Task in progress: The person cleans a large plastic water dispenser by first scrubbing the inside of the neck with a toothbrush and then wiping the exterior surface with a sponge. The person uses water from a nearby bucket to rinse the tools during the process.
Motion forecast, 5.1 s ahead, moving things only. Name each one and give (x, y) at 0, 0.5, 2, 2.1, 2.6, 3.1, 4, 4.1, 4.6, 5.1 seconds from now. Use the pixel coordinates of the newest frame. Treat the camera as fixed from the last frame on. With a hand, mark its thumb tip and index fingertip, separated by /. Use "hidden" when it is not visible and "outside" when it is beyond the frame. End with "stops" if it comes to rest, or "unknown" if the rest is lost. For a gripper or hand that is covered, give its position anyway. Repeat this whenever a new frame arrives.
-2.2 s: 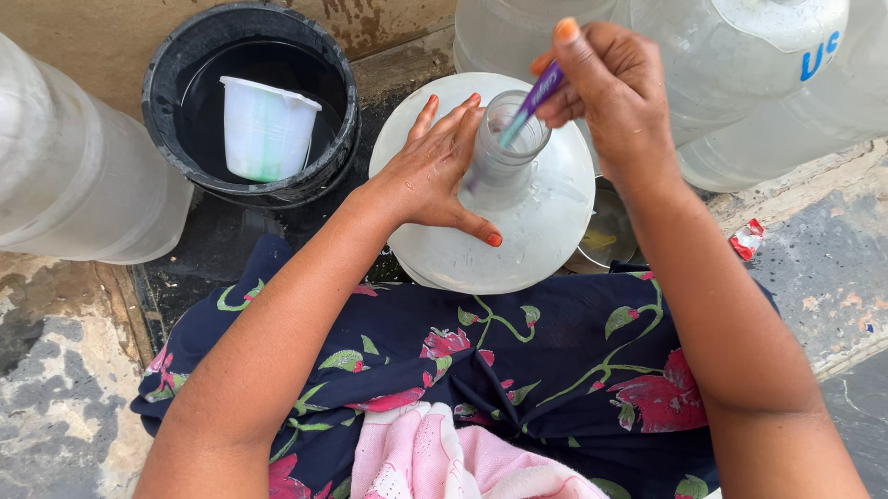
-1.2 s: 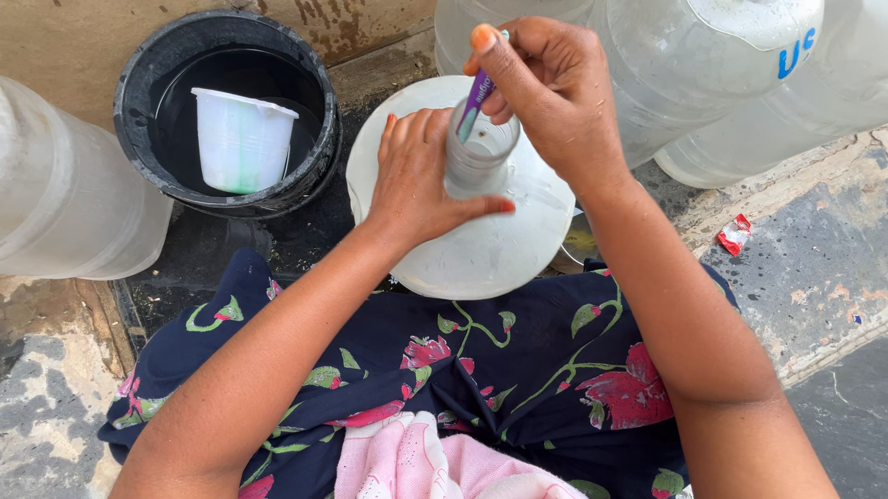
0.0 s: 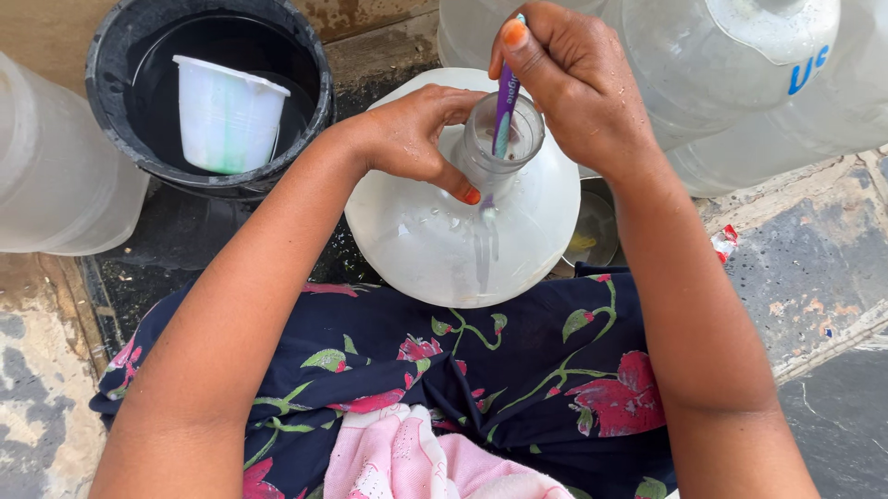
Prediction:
purple and teal toothbrush: (501, 133) (507, 132) (563, 104) (519, 118) (553, 93) (529, 100) (612, 89) (556, 101) (638, 91) (578, 83)
left hand: (465, 207)/(513, 130) (484, 203)/(498, 71) (471, 217)/(476, 119) (469, 218)/(485, 117) (472, 222)/(481, 116) (472, 221)/(485, 113) (467, 216)/(477, 107) (466, 216)/(480, 111) (471, 214)/(485, 106) (471, 211)/(480, 111)
right hand: (503, 35)/(503, 75) (495, 46)/(507, 76) (655, 10)/(631, 33) (556, 28)/(546, 64) outside/(603, 1) outside/(566, 11) outside/(701, 15) (612, 18)/(592, 31) (706, 7)/(649, 48) outside/(589, 35)

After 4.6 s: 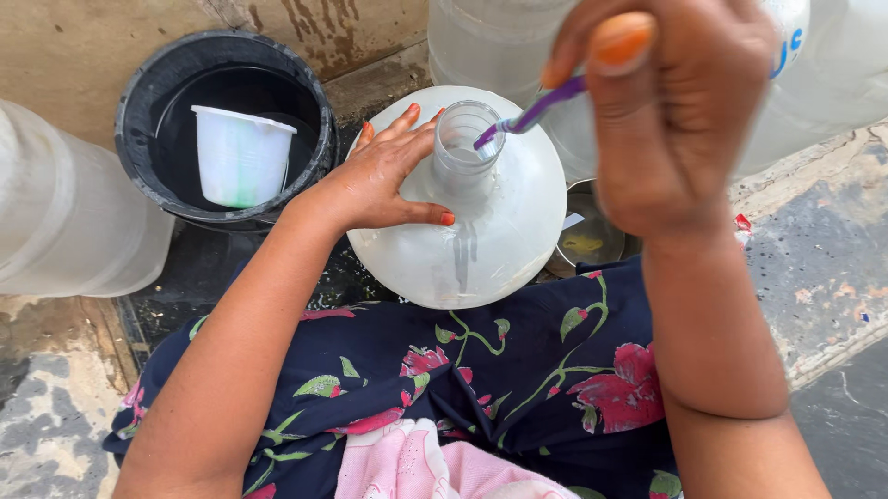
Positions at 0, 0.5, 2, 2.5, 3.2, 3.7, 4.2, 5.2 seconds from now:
purple and teal toothbrush: (547, 103) (509, 100) (446, 168) (446, 168) (453, 171) (447, 163) (452, 164) (495, 140)
large translucent plastic water jug: (455, 201) (458, 200) (436, 220) stops
left hand: (453, 229)/(456, 127) (454, 226)/(453, 132) (455, 220)/(481, 139) (438, 237)/(480, 152) (440, 236)/(481, 147) (438, 235)/(478, 165) (439, 232)/(478, 158) (432, 227)/(482, 163)
right hand: (580, 27)/(555, 64) (532, 12)/(515, 56) (445, 99)/(452, 123) (456, 95)/(464, 124) (435, 88)/(456, 122) (458, 67)/(458, 111) (460, 92)/(467, 122) (560, 50)/(547, 67)

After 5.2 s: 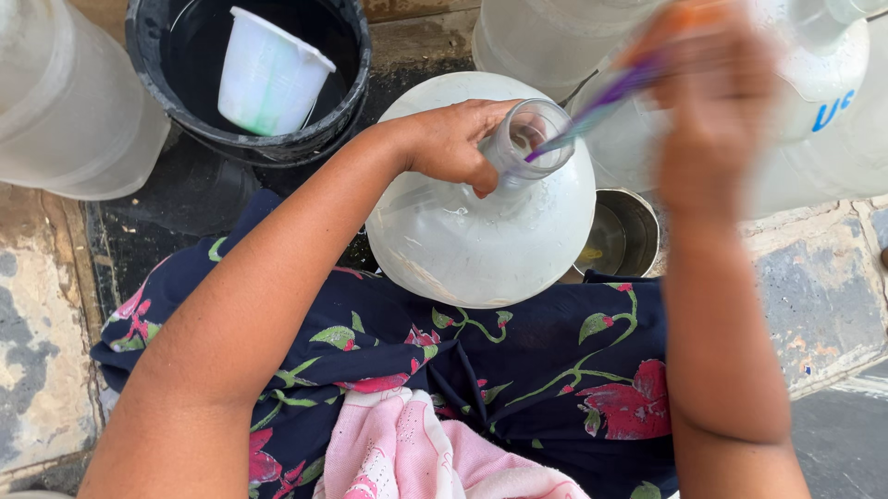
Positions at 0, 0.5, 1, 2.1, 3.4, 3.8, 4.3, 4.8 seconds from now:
purple and teal toothbrush: (590, 116) (696, 114) (661, 107) (642, 138) (538, 131) (608, 110) (661, 108) (557, 129)
left hand: (475, 195)/(541, 142) (478, 196)/(537, 141) (477, 198)/(534, 138) (525, 118)/(540, 138) (528, 131)/(540, 127) (537, 134)/(540, 131) (535, 135)/(542, 126) (532, 133)/(542, 124)
right hand: (700, 35)/(670, 52) (862, 29)/(802, 48) (783, 39)/(708, 70) (718, 102)/(692, 109) (559, 56)/(556, 96) (680, 75)/(666, 69) (734, 56)/(707, 34) (592, 45)/(576, 88)

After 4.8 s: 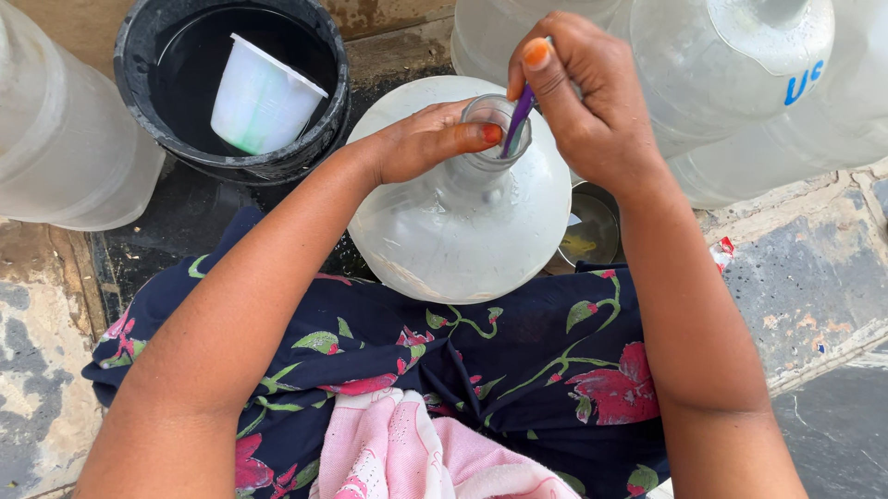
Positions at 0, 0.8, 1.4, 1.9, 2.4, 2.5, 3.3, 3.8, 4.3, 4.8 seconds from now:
purple and teal toothbrush: (515, 130) (516, 118) (497, 134) (486, 132) (474, 152) (473, 157) (493, 147) (488, 164) (462, 142) (481, 151)
large translucent plastic water jug: (458, 193) (464, 190) (467, 192) (459, 194) (457, 205) (454, 205) stops
left hand: (497, 136)/(511, 125) (491, 155)/(512, 113) (542, 147)/(500, 95) (526, 150)/(499, 87) (493, 202)/(519, 112) (486, 208)/(508, 133) (485, 221)/(524, 158) (471, 223)/(517, 157) (471, 222)/(497, 174) (474, 228)/(511, 162)
right hand: (535, 49)/(530, 90) (547, 52)/(534, 82) (505, 79)/(505, 84) (496, 78)/(494, 74) (470, 85)/(498, 114) (471, 92)/(495, 121) (522, 77)/(530, 99) (500, 90)/(520, 121) (462, 108)/(477, 114) (495, 65)/(491, 102)

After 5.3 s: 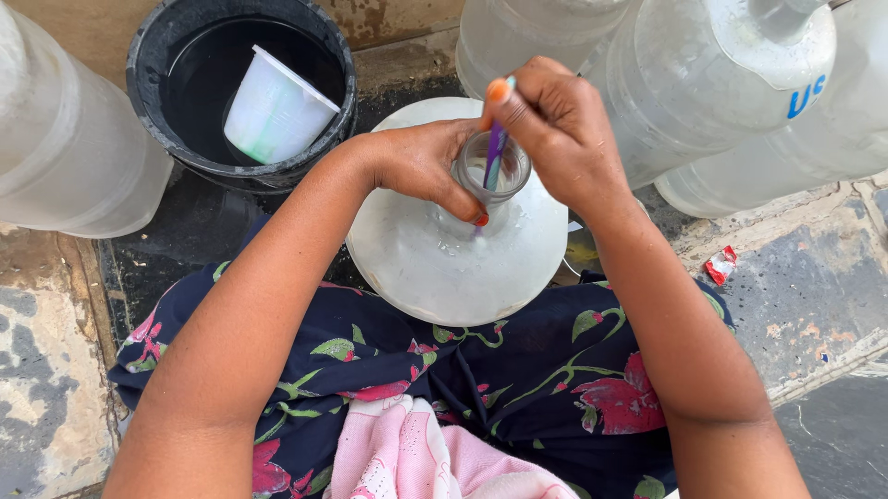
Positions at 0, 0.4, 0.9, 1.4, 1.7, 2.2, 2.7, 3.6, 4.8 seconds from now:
purple and teal toothbrush: (493, 164) (541, 148) (602, 158) (630, 160) (506, 159) (505, 155) (499, 158) (611, 138) (615, 158)
left hand: (476, 225)/(506, 149) (473, 223)/(515, 169) (472, 223)/(513, 168) (471, 222)/(514, 172) (471, 223)/(514, 163) (523, 212)/(500, 123) (492, 212)/(520, 116) (466, 207)/(521, 149) (462, 195)/(519, 151)
right hand: (492, 89)/(495, 115) (602, 109)/(590, 118) (670, 108)/(627, 131) (774, 116)/(815, 24) (514, 103)/(517, 129) (509, 97)/(509, 110) (500, 114)/(508, 123) (708, 50)/(669, 90) (685, 152)/(653, 152)

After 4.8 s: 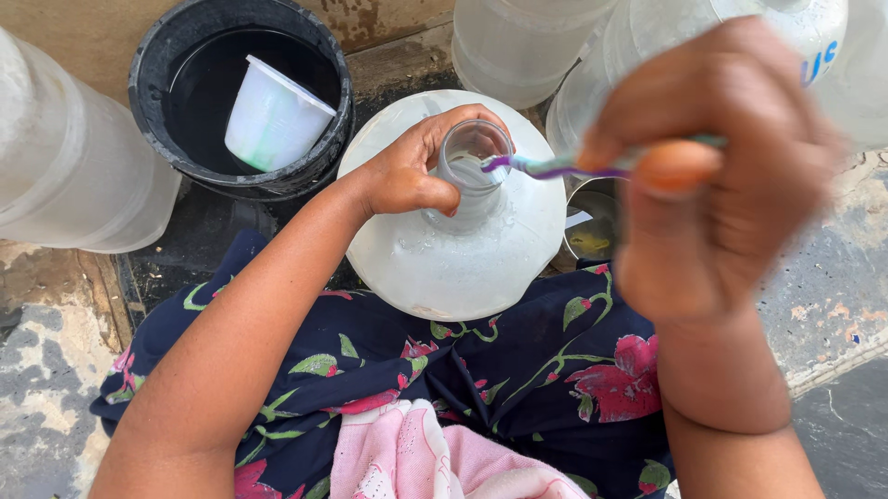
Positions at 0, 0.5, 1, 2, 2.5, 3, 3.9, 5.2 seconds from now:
purple and teal toothbrush: (569, 166) (569, 164) (649, 133) (492, 150) (477, 158) (466, 174) (477, 169) (486, 161)
large translucent plastic water jug: (452, 208) (451, 211) (452, 209) (451, 206) (449, 211) (442, 225) (456, 214) (451, 217)
left hand: (444, 201)/(499, 153) (446, 206)/(502, 158) (447, 202)/(502, 153) (445, 204)/(499, 110) (513, 191)/(480, 117) (493, 231)/(511, 148) (500, 232)/(519, 146) (487, 223)/(518, 135)
right hand: (631, 161)/(614, 156) (602, 123)/(595, 123) (736, 88)/(704, 88) (487, 94)/(501, 115) (479, 101)/(484, 125) (479, 111)/(474, 134) (477, 89)/(479, 122) (497, 75)/(500, 102)

